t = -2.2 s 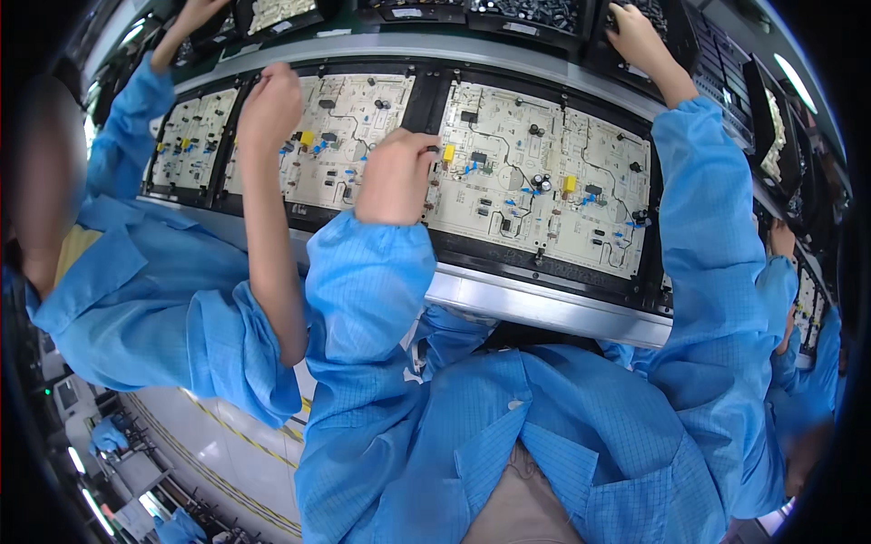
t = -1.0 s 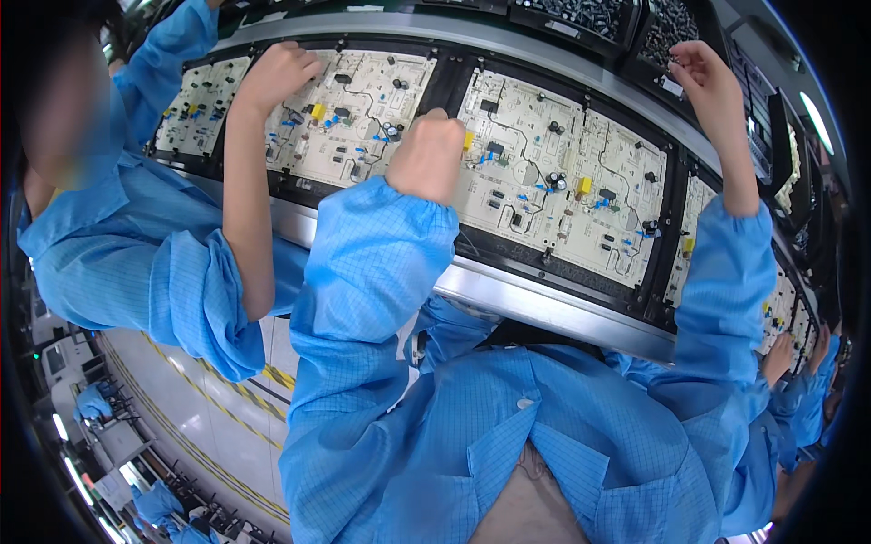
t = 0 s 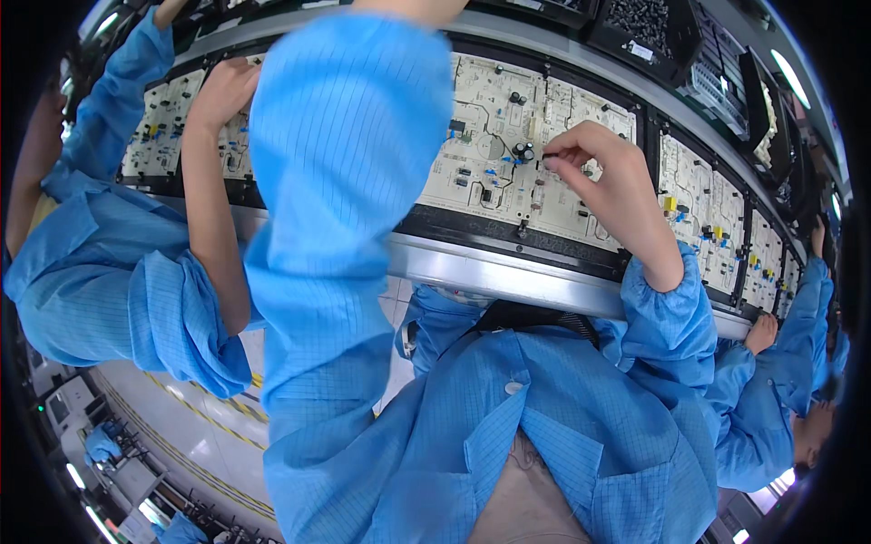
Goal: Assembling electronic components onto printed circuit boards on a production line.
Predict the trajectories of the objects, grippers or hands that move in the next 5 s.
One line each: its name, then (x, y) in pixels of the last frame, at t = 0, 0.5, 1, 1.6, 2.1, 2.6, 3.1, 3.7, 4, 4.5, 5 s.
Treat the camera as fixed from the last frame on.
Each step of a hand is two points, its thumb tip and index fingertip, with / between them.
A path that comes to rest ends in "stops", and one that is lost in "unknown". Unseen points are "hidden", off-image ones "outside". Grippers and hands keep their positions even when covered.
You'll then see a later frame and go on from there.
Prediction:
small black capacitor: (548, 155) (671, 167) (632, 117) (607, 128) (596, 121) stops
black cylindrical capacitor: hidden hidden hidden hidden hidden (521, 89) (519, 122) (519, 151) (529, 136) stops
left hand: outside outside outside outside outside (512, 83)/(515, 70) (514, 132)/(517, 106) (512, 163)/(518, 142) (522, 147)/(524, 131) (528, 150)/(530, 133) (531, 149)/(533, 133)
right hand: (563, 164)/(563, 150) (674, 175)/(675, 165) (641, 126)/(639, 114) (619, 130)/(615, 122) (671, 56)/(672, 48) outside outside outside (577, 121)/(570, 110) (573, 105)/(567, 98) (570, 109)/(565, 101)

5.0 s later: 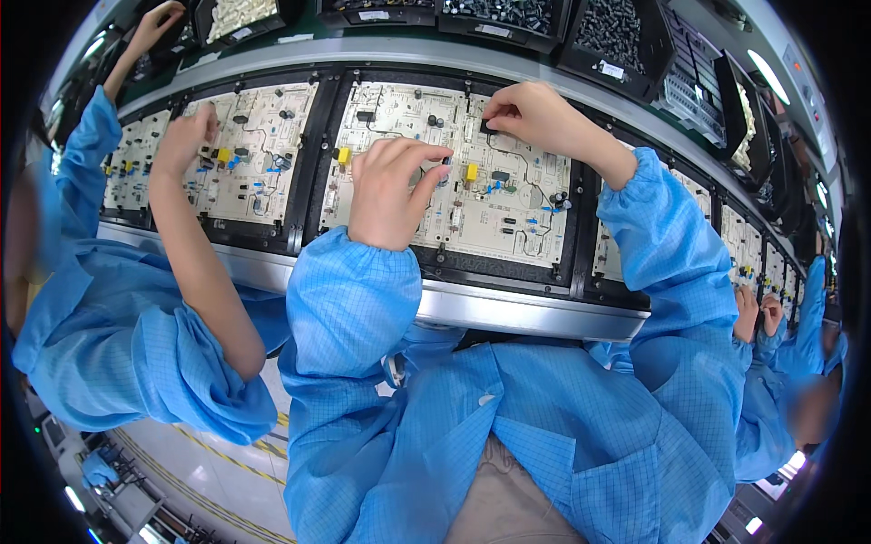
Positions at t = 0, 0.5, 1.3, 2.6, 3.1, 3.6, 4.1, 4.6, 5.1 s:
black cylindrical capacitor: (446, 160) (521, 247) (527, 246) hidden (520, 237) (530, 241) stops
small dark box fuse: hidden hidden hidden (419, 64) (460, 164) stops
left hand: (444, 171)/(445, 154) (513, 259)/(522, 245) (516, 253)/(524, 238) (530, 265)/(529, 250) (528, 267)/(526, 253) (525, 281)/(532, 255) (529, 283)/(537, 259) outside outside
right hand: (494, 123)/(490, 115) (489, 131)/(487, 115) (496, 43)/(500, 48) (427, 52)/(421, 45) (470, 156)/(462, 150) (468, 157)/(461, 155) (467, 158)/(460, 157) (451, 158)/(446, 156) (570, 31)/(570, 30)

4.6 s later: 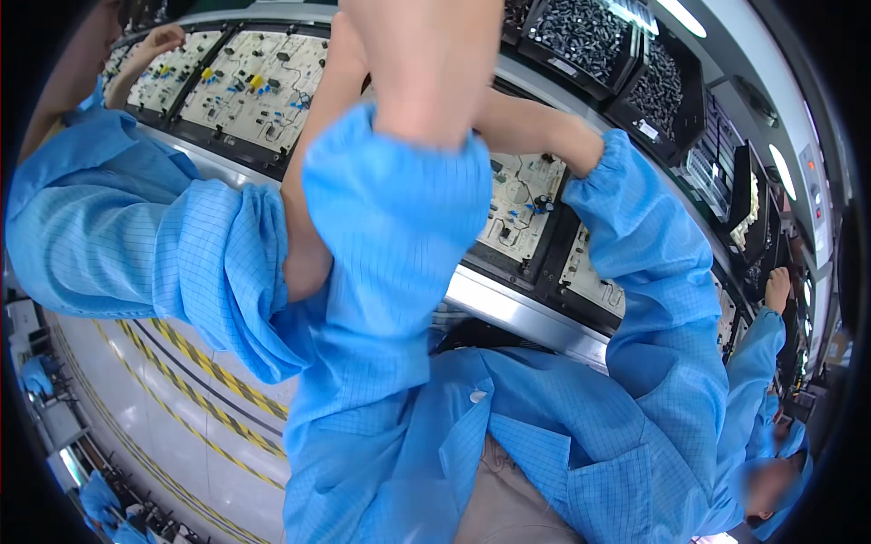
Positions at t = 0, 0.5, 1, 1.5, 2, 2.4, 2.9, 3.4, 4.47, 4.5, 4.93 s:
black cylindrical capacitor: hidden hidden hidden (638, 284) (619, 293) (611, 297) stops
small dark box fuse: hidden hidden hidden hidden hidden (603, 160) (596, 167) (595, 169) (563, 218) stops
left hand: outside (469, 7)/outside (471, 3)/outside outside (619, 86)/(620, 72) (595, 163)/(598, 158) (593, 170)/(595, 162) (593, 177)/(597, 164) (554, 220)/(561, 214) stops
right hand: (441, 149)/(437, 146) (580, 62)/(581, 62) (576, 44)/(583, 39) (633, 288)/(639, 284) (617, 298)/(623, 285) (608, 305)/(613, 293) (609, 301)/(613, 289) (607, 302)/(610, 290) stops

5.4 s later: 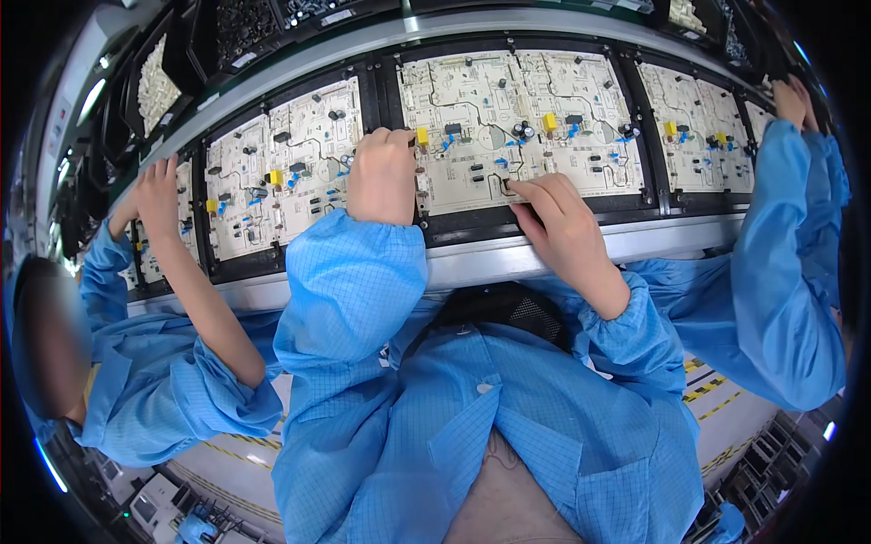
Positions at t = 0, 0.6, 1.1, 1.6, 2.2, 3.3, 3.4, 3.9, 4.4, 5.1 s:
black cylindrical capacitor: hidden hidden hidden hidden hidden hidden hidden outside (564, 114) (608, 187)
left hand: (406, 154)/(407, 141) (410, 148)/(405, 138) (410, 144)/(409, 138) (410, 151)/(412, 129) outside outside outside outside (572, 121)/(554, 111) (617, 201)/(607, 188)
right hand: (521, 209)/(517, 186) outside outside outside (493, 77)/(487, 71) (494, 64)/(489, 50) outside outside outside outside

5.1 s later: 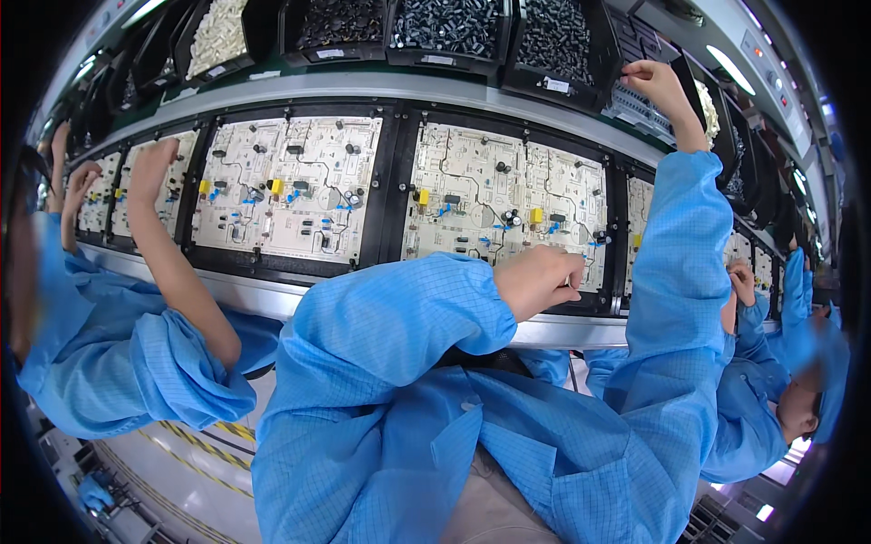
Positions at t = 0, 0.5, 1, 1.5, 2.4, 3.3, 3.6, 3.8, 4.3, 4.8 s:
black cylindrical capacitor: (572, 283) (560, 270) (548, 258) (535, 245) (566, 276) (565, 298) (575, 281) (567, 268) (566, 270) hidden
black rectangular chip: (623, 73) (452, 140) (439, 151) (430, 158) stops
left hand: (576, 297)/(570, 284) (567, 293)/(566, 283) (562, 308)/(570, 298) (536, 261)/(538, 244) (559, 285)/(566, 271) (552, 298)/(559, 287) (565, 288)/(574, 274) (557, 277)/(564, 265) stops
right hand: (625, 79)/(627, 72) (465, 141)/(457, 126) (445, 154)/(436, 144) (581, 61)/(584, 47) (631, 81)/(640, 69) (658, 136)/(666, 120) (654, 164)/(659, 150) (653, 164)/(657, 150) (658, 167)/(661, 154) (648, 169)/(655, 156)

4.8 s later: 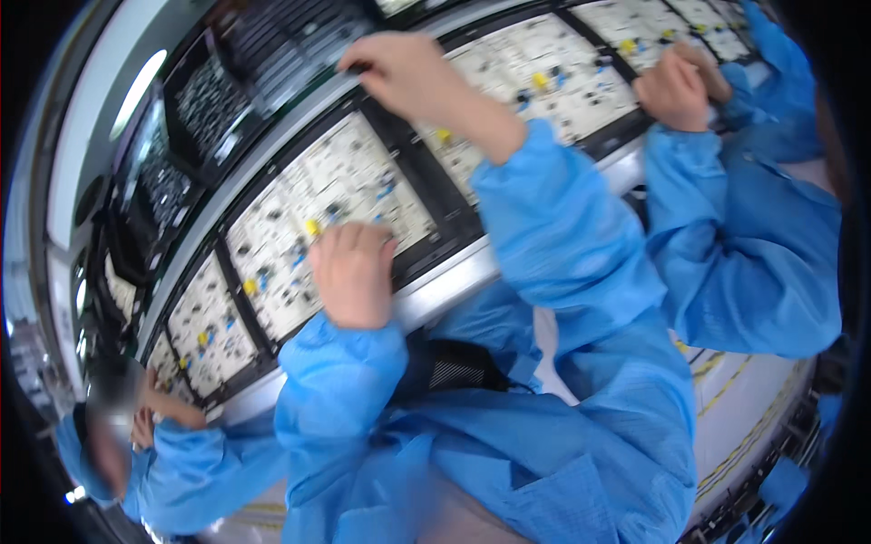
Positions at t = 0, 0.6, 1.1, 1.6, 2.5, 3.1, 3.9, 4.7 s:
black rectangular chip: (357, 67) (357, 99) (333, 155) (317, 171) (312, 183) (308, 184) (310, 174) (314, 182)
left hand: (389, 246)/(383, 232) (393, 247)/(391, 245) (412, 234)/(407, 234) (233, 236)/(232, 231) (172, 212)/(166, 210) (171, 216)/(168, 212) (168, 217)/(166, 217) (163, 222)/(161, 214)
right hand: (359, 75)/(345, 60) (370, 104)/(353, 88) (340, 156)/(330, 141) (323, 176)/(314, 167) (317, 185)/(310, 176) (315, 184)/(309, 177) (311, 172)/(306, 169) (317, 181)/(307, 173)

